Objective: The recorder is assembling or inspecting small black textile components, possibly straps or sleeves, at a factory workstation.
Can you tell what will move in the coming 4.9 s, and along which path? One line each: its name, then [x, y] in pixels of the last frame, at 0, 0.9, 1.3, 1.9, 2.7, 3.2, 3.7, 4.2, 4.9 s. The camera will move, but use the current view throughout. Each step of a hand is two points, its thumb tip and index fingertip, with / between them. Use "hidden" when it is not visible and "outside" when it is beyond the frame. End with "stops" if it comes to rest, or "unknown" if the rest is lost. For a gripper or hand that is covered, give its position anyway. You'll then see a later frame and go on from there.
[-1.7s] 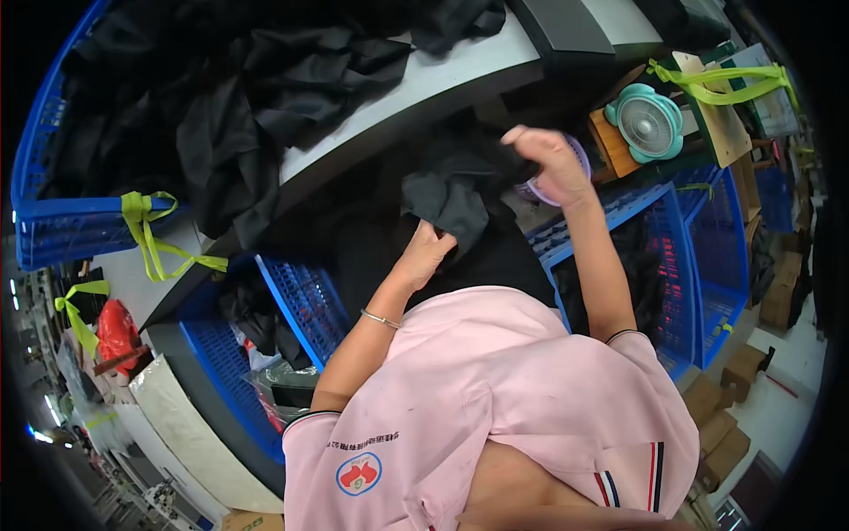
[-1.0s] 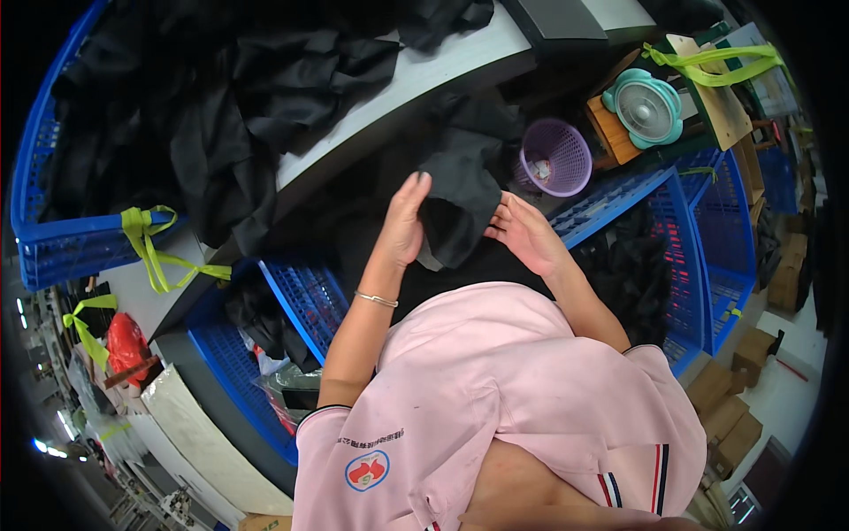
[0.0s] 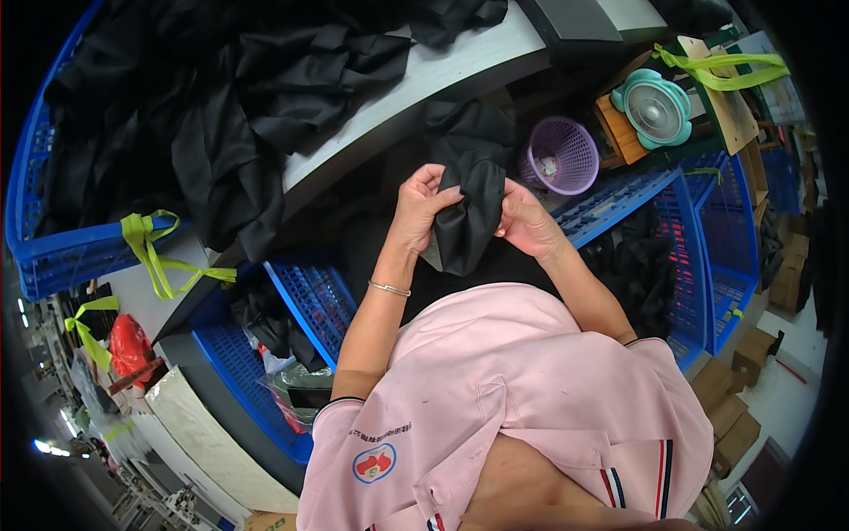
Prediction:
black fabric sleeve bag: [471, 189] [477, 140] [351, 58] [368, 65] [368, 65] [368, 65] [368, 65] [368, 65] [362, 83]
dark gray stiff insert panel: [573, 21] [573, 21] [573, 21] [573, 21] [573, 21] outside [333, 29] [301, 191] [476, 191]
left hand: [464, 198]/[461, 172] [383, 156]/[392, 126] [364, 119]/[340, 79] [385, 44]/[367, 24] outside unknown
right hand: [501, 202]/[480, 187] [585, 141]/[594, 117] [443, 74]/[404, 53] [547, 16]/outside [542, 24]/[553, 11] outside [511, 147]/[517, 130] [403, 237]/[404, 176] [521, 230]/[511, 195]

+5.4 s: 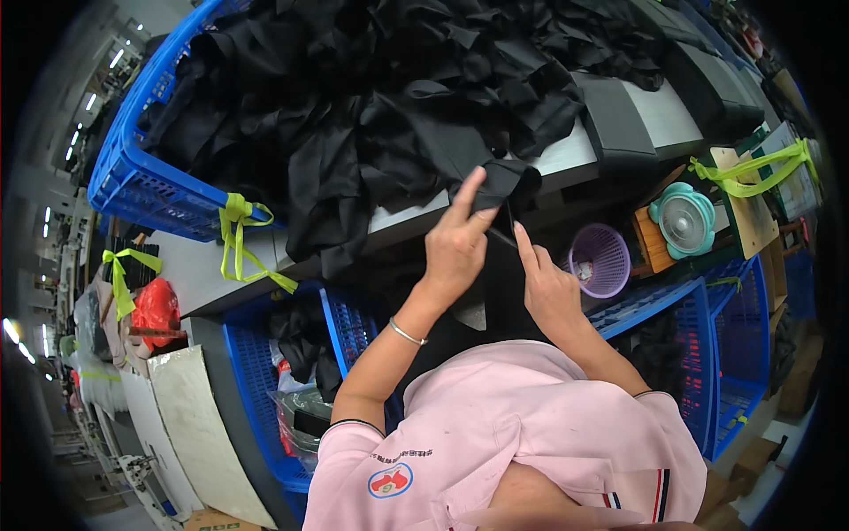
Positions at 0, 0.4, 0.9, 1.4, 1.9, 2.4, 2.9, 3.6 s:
black fabric sleeve bag: [458, 153] [404, 184] [418, 171] [498, 194] [497, 173] [499, 169] [510, 151] [497, 159]
dark gray stiff insert panel: [504, 246] [486, 232] [494, 286] hidden hidden hidden hidden hidden
left hand: [474, 222]/[494, 197] [425, 240]/[451, 219] [475, 261]/[496, 245] [533, 297]/[559, 288] [495, 265]/[471, 213] [449, 251]/[455, 251] [481, 254]/[465, 244] [494, 234]/[488, 193]
right hand: [534, 271]/[522, 228] [530, 279]/[514, 229] [522, 295]/[497, 261] [511, 263]/[508, 259] [520, 177]/[505, 169] [527, 175]/[514, 169] [525, 161]/[510, 152] [534, 197]/[500, 188]

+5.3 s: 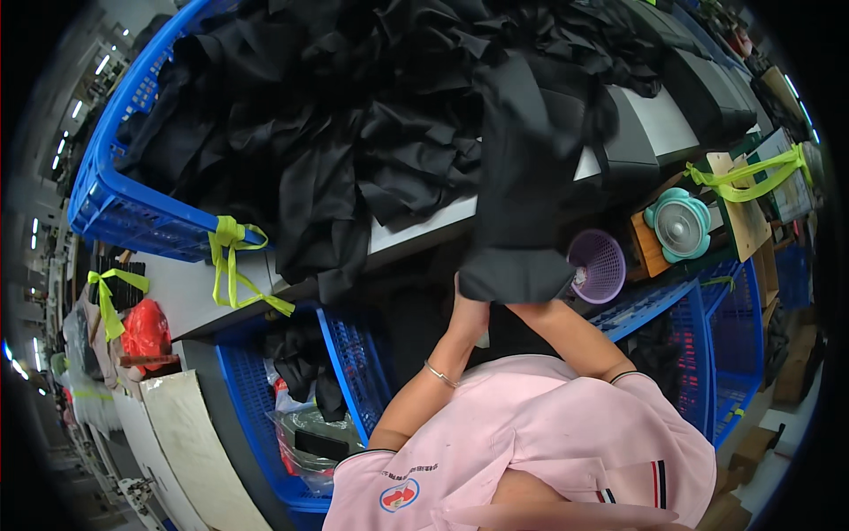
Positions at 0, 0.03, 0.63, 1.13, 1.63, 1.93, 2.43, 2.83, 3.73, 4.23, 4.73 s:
black fabric sleeve bag: [524, 186] [519, 179] [494, 200] [480, 257] [511, 296] [518, 288] [530, 298] [633, 317] hidden hidden hidden
black fabric sleeve bag: hidden hidden hidden hidden hidden hidden hidden hidden [548, 99] [547, 78] [494, 193]
left hand: [481, 258]/[491, 253] [479, 258]/[490, 255] [468, 277]/[464, 267] [451, 257]/[451, 238] [487, 282]/[489, 267] [489, 274]/[493, 265] [504, 277]/[506, 259] [557, 343]/[561, 327] [524, 317]/[524, 312] [505, 289]/[503, 272] [486, 213]/[483, 198]
right hand: [481, 251]/[475, 233] [480, 249]/[474, 231] [481, 250]/[474, 224] [522, 332]/[515, 325] [540, 275]/[532, 263] [547, 258]/[542, 247] [569, 268]/[566, 253] [661, 327]/[667, 321] [576, 155]/[575, 146] [586, 84]/[583, 74] [525, 231]/[515, 221]

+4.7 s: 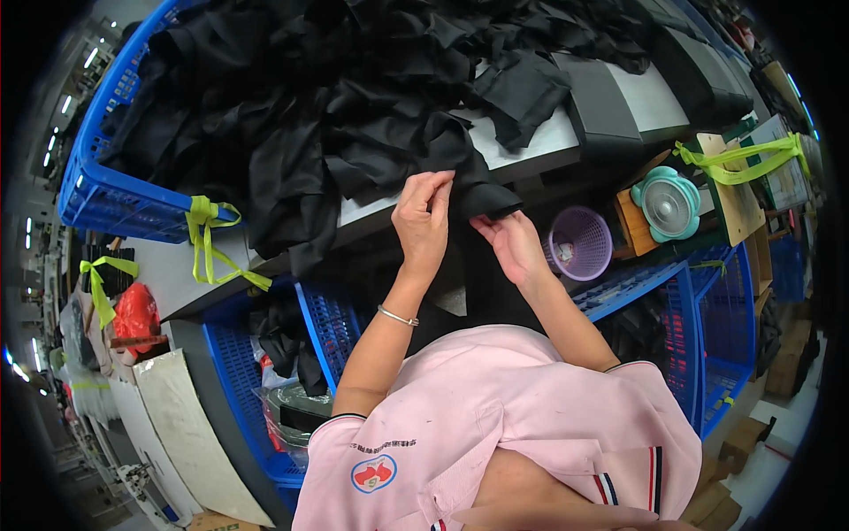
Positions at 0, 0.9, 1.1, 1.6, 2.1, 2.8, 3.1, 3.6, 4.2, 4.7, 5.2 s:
black fabric sleeve bag: [462, 166] [503, 163] [499, 167] [495, 192] [494, 182] [536, 179] [505, 196] [525, 229] [409, 187] [482, 246] [488, 314]
left hand: [452, 186]/[448, 171] [498, 193]/[498, 184] [494, 197]/[494, 184] [484, 230]/[486, 178] [492, 252]/[500, 216] [524, 241]/[540, 229] [534, 281]/[543, 268] [522, 283]/[530, 278] [389, 123]/[400, 120] [471, 194]/[471, 195] [474, 292]/[491, 274]
right hand: [496, 205]/[487, 195] [527, 223]/[531, 203] [527, 195]/[527, 184] [505, 242]/[508, 226] [508, 230]/[511, 222] [508, 242]/[504, 232] [498, 197]/[495, 183] [505, 182]/[497, 173] [438, 269]/[431, 252] [499, 229]/[509, 198] [437, 257]/[437, 247]

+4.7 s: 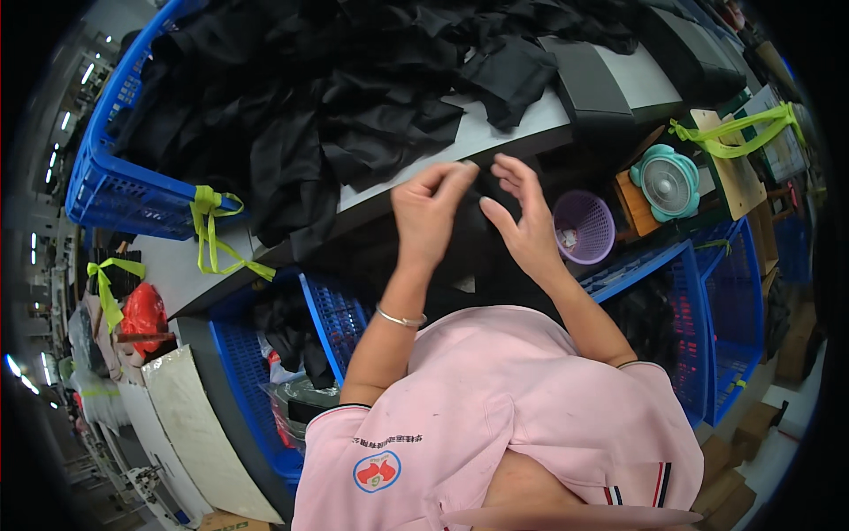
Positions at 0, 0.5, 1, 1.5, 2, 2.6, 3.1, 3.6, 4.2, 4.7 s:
black fabric sleeve bag: [475, 219] [486, 287] [406, 246] [412, 249] [426, 237] [428, 208] [420, 186] [475, 113] [456, 106] [502, 163]
left hand: [460, 167]/[460, 169] [469, 265]/[486, 247] [392, 183]/[402, 156] [383, 200]/[388, 186] [423, 220]/[423, 198] [398, 232]/[404, 213] [410, 209]/[407, 190] [467, 156]/[469, 160] [409, 69]/[375, 48] [468, 139]/[463, 109]
right hand: [490, 202]/[498, 172] [431, 231]/[430, 222] [459, 225]/[450, 226] [472, 215]/[471, 220] [476, 200]/[482, 155] [515, 148]/[523, 159] [513, 130]/[516, 130] [493, 107]/[509, 70] [481, 84]/[470, 51] [545, 167]/[556, 153]

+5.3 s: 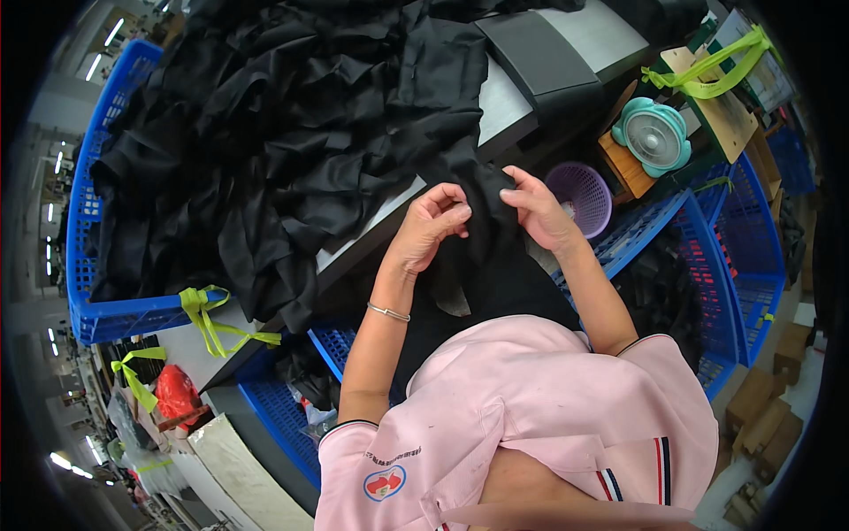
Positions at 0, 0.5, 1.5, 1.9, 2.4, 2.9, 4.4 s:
black fabric sleeve bag: [475, 212] [474, 237] [432, 89] [436, 105] [446, 103] stops
dark gray stiff insert panel: [541, 60] [541, 60] [541, 60] [541, 60] [532, 43] [539, 75] [532, 239]
left hand: [469, 210]/[467, 199] [459, 260]/[457, 240] [417, 137]/[408, 139] [443, 119]/[413, 82] [464, 132]/[453, 100] [499, 180]/[464, 123] [457, 209]/[445, 187]
right hand: [504, 194]/[491, 179] [509, 248]/[474, 231] [495, 108]/[482, 97] [518, 103]/[518, 83] [534, 58]/[542, 64] [574, 138]/[578, 132] [570, 275]/[567, 256]

